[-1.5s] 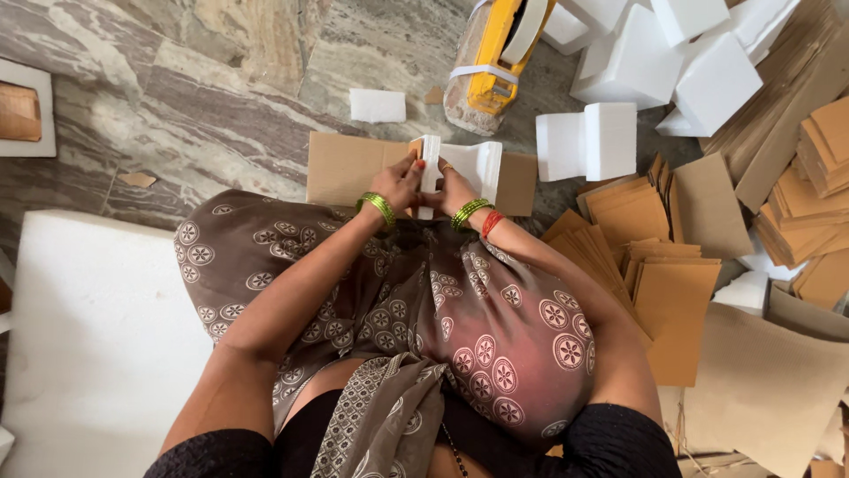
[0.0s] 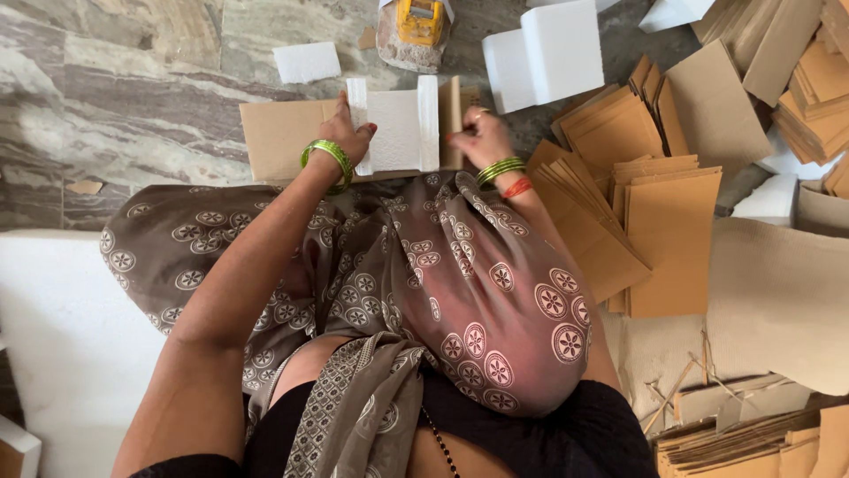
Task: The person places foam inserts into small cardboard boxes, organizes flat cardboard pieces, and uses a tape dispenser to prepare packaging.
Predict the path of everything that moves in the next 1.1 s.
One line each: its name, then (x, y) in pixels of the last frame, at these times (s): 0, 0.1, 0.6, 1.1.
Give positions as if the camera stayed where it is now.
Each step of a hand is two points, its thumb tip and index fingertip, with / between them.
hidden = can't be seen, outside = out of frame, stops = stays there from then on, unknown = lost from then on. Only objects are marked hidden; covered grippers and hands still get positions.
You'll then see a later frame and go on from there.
left hand: (371, 128)/(334, 92) (371, 128)/(336, 92) (378, 131)/(349, 91) (401, 137)/(390, 76)
right hand: (455, 136)/(466, 133) (446, 139)/(454, 139) (447, 138)/(428, 101) (390, 180)/(402, 140)

